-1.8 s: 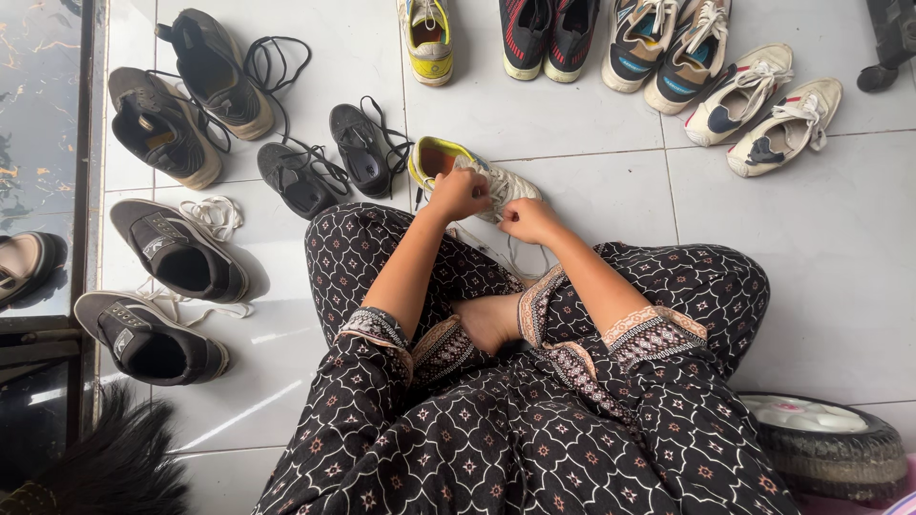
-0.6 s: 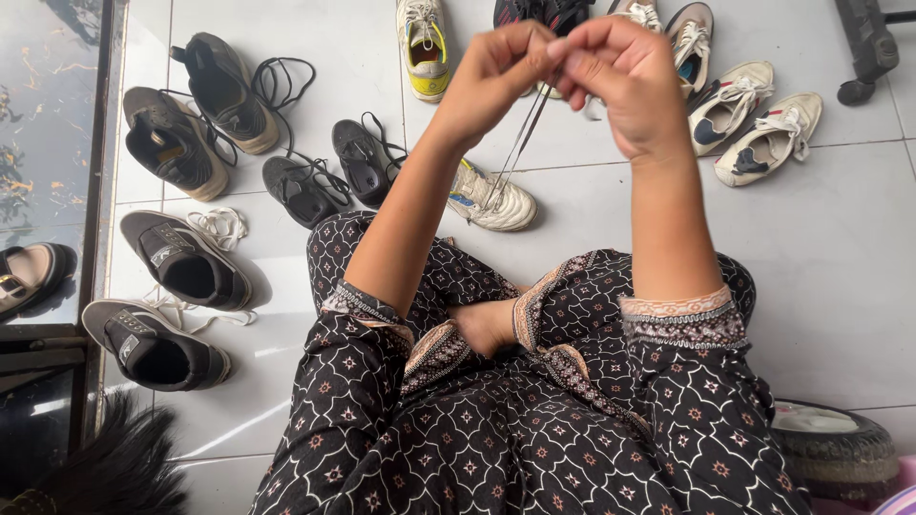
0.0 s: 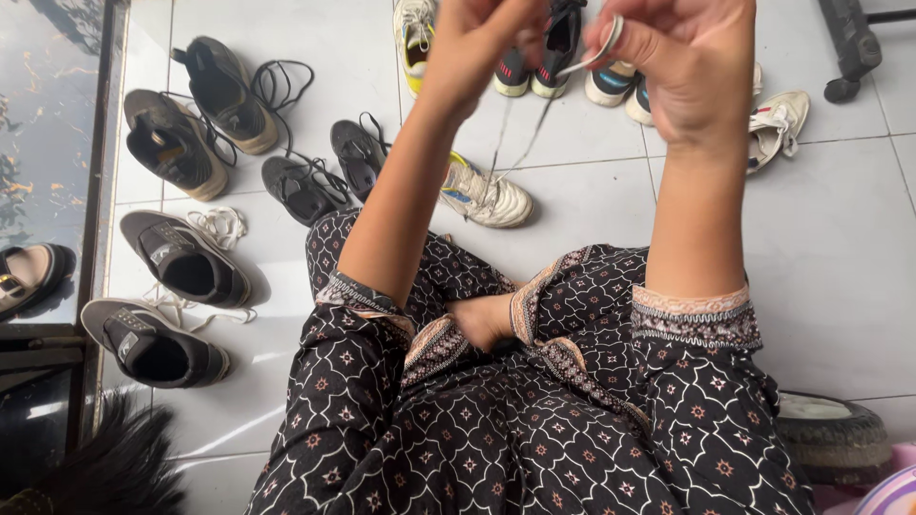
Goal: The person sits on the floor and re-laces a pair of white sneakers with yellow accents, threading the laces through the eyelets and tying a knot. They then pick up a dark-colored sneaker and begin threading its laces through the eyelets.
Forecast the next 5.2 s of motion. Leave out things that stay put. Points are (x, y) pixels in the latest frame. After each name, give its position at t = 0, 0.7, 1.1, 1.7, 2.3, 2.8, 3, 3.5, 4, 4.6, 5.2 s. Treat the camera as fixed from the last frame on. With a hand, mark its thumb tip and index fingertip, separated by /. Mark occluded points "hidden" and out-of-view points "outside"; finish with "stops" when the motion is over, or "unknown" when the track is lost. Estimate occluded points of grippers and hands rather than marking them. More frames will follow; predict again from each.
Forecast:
white sneaker with yellow accents: (477, 193) (477, 193) (463, 176) (470, 173) (471, 178) (473, 181) (474, 182) (474, 183) (478, 187) (479, 191) (482, 195)
white shoelace: (527, 136) (499, 189) (493, 189) (490, 196) (487, 197) (489, 195) (492, 193) (495, 193) (508, 197) (574, 127) (551, 147)
left hand: outside/(539, 13) (474, 173)/(475, 172) (476, 177)/(479, 179) (484, 167)/(490, 170) (489, 166)/(492, 168) (490, 163)/(491, 166) (490, 162)/(490, 167) (489, 161)/(493, 165) (493, 176)/(501, 176) (502, 176)/(500, 177) (496, 194)/(486, 200)
right hand: (611, 27)/(615, 30) (510, 165)/(507, 169) (497, 183)/(498, 184) (501, 179)/(508, 182) (498, 178)/(502, 183) (499, 175)/(502, 180) (497, 176)/(501, 180) (503, 167)/(507, 171) (527, 147)/(524, 153) outside (650, 29)/(643, 25)

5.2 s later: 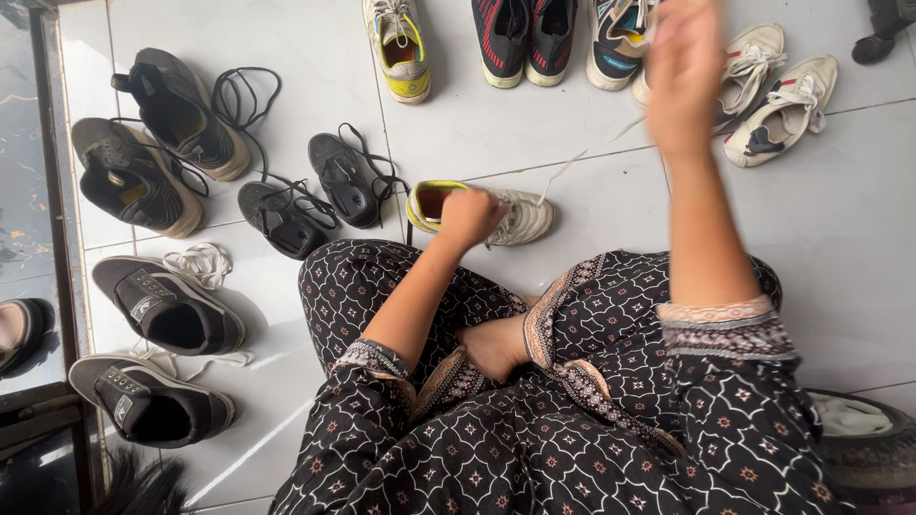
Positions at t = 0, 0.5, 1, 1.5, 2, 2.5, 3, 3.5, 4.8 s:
white sneaker with yellow accents: (482, 213) (479, 210) (477, 208) (477, 208) (472, 206) (476, 201) (461, 182) stops
white shoelace: (558, 173) (506, 204) (496, 219) (498, 224) (492, 226) (492, 205) (493, 184) (535, 183) (521, 168)
left hand: (497, 210)/(487, 216) (499, 206)/(489, 207) (482, 213)/(465, 221) (478, 227)/(490, 222) (473, 223)/(483, 220) (480, 212)/(482, 203) (478, 196)/(473, 190) (477, 195)/(475, 185) (476, 189)/(475, 182)
right hand: (668, 31)/(659, 26) (520, 177)/(516, 176) (498, 206)/(489, 199) (500, 210)/(490, 203) (491, 215)/(491, 204) (494, 215)/(490, 207) (574, 131)/(572, 129) (739, 113)/(747, 107) (685, 89)/(684, 84)

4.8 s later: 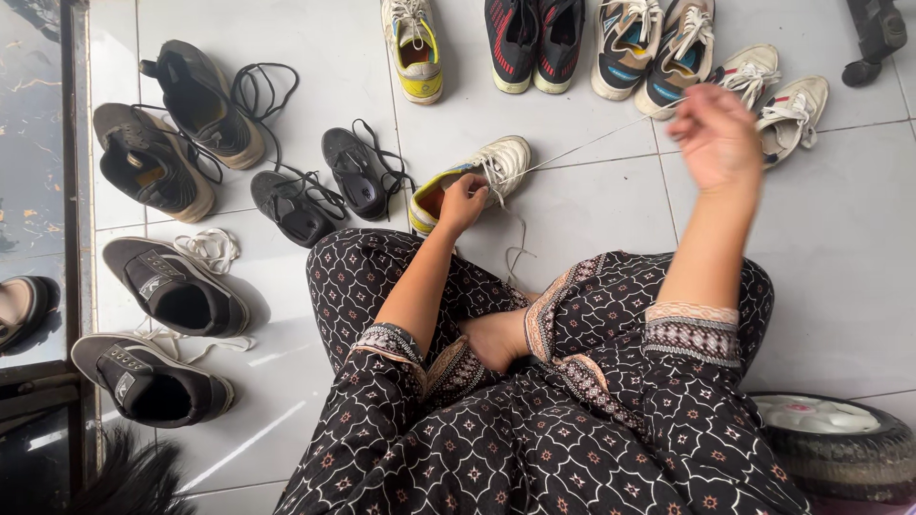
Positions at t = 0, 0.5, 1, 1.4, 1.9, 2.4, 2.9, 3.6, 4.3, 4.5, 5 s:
white sneaker with yellow accents: (471, 185) (472, 184) (465, 184) (469, 184) (469, 183) (468, 183) (476, 206) (470, 199) stops
white shoelace: (532, 169) (529, 174) (497, 176) (479, 163) (475, 162) (470, 162) (498, 172) (496, 199) (495, 191) (498, 191) (490, 206)
left hand: (485, 189)/(483, 182) (486, 185)/(483, 180) (462, 164)/(465, 160) (460, 158)/(463, 161) (469, 161)/(468, 163) (460, 153)/(458, 153) (468, 186)/(485, 185) (461, 194)/(458, 186) (458, 213)/(467, 204) stops
right hand: (698, 100)/(697, 95) (819, 106)/(830, 97) (525, 143)/(522, 138) (477, 169)/(482, 172) (477, 166)/(484, 166) (474, 164)/(475, 160) (581, 46)/(574, 41) (502, 218)/(505, 210) (495, 141)/(497, 123) (492, 147)/(493, 141) (488, 186)/(483, 183)

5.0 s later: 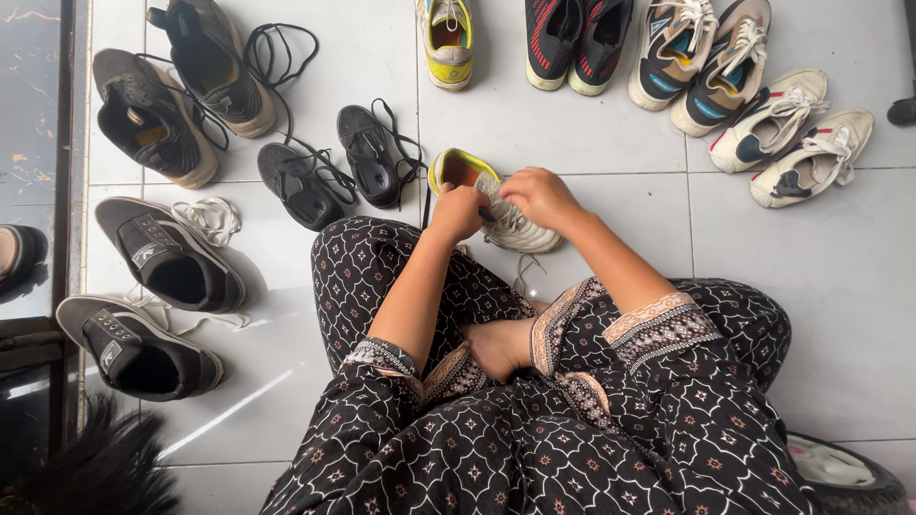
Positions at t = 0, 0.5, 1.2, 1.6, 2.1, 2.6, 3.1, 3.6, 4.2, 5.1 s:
white shoelace: (512, 219) (510, 221) (505, 220) (508, 223) (515, 202) (538, 205) (526, 198) (521, 213) stops
left hand: (477, 218)/(487, 214) (483, 215)/(491, 214) (483, 213)/(490, 213) (488, 216)/(493, 210) (492, 210)/(495, 199) (499, 216)/(500, 202) (505, 221)/(506, 199) (505, 184)/(504, 181) (479, 168)/(487, 148) (511, 174)/(511, 175)
right hand: (511, 196)/(506, 193) (508, 210)/(503, 212) (505, 211)/(501, 208) (505, 216)/(501, 209) (500, 213)/(501, 208) (626, 156)/(639, 153) (528, 236)/(529, 229) (540, 262)/(543, 254) (534, 231)/(527, 227) (535, 185)/(538, 183)

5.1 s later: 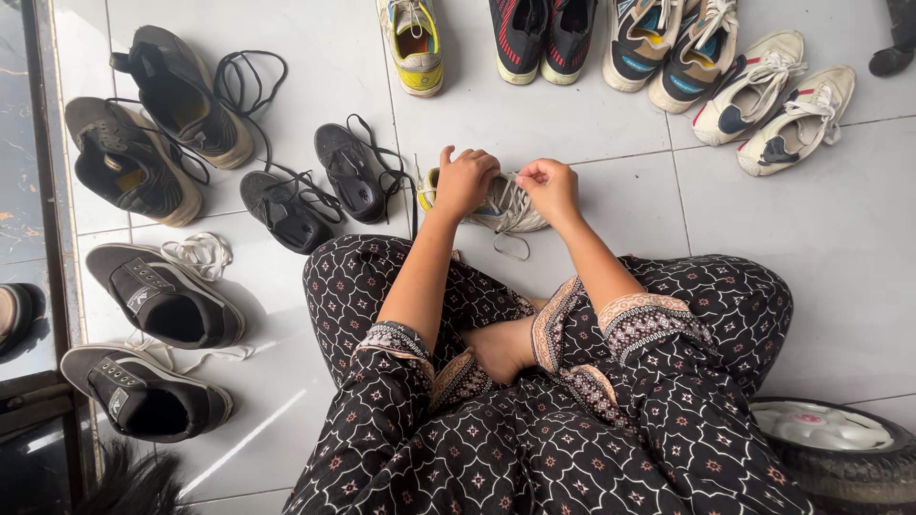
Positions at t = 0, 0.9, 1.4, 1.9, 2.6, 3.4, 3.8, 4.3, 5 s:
white sneaker with yellow accents: (491, 199) (495, 197) (494, 196) (489, 198) (499, 223) stops
white shoelace: (512, 206) (501, 210) (497, 206) (511, 203) (542, 172) (517, 219) (517, 224) (510, 225) (511, 226)
left hand: (493, 170)/(494, 171) (494, 168)/(492, 168) (494, 172)/(492, 172) (493, 174)/(496, 174) (498, 194)/(500, 200) (491, 204)/(493, 196) (499, 221)/(507, 218) (481, 210)/(478, 211) (486, 204)/(485, 209)
right hand: (518, 178)/(522, 176) (502, 180)/(508, 188) (501, 179)/(506, 187) (508, 172)/(513, 169) outside (525, 184)/(525, 179) (523, 211)/(520, 205) (511, 213)/(508, 210) (515, 207)/(510, 204)

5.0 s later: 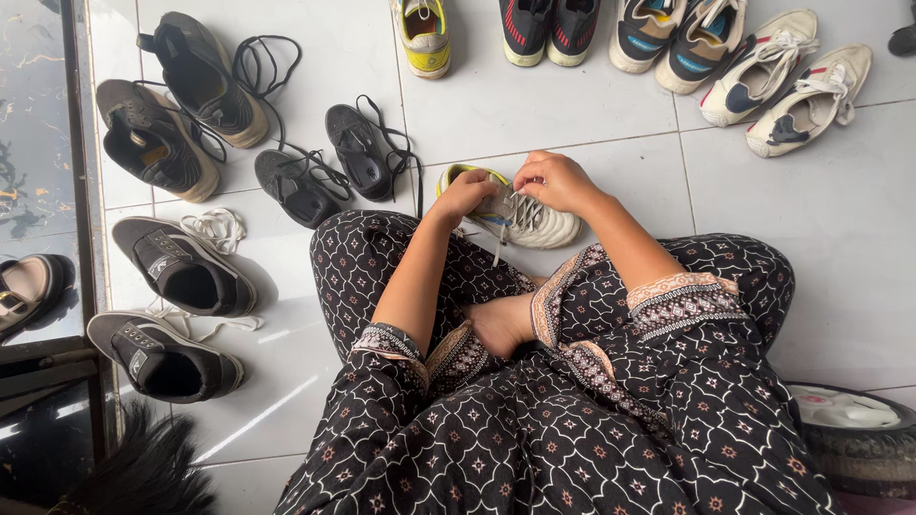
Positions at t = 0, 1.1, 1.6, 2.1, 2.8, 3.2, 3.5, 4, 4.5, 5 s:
white shoelace: (518, 212) (516, 219) (517, 220) (516, 222) (516, 223) (507, 218) (507, 219) (507, 228) stops
left hand: (494, 189)/(493, 195) (497, 206)/(501, 193) (497, 207)/(502, 193) (496, 208)/(497, 194) (496, 206)/(493, 184) (495, 203)/(491, 183) (496, 201)/(488, 180) (494, 200)/(490, 182) (476, 227)/(487, 213) (482, 217)/(490, 212)
right hand: (523, 192)/(518, 188) (514, 195)/(512, 195) (512, 196)/(513, 195) (514, 199)/(512, 200) (511, 205)/(512, 203) (510, 203)/(513, 203) (510, 211)/(508, 207) (505, 213)/(499, 211) (507, 209)/(499, 205) (505, 211)/(500, 212)

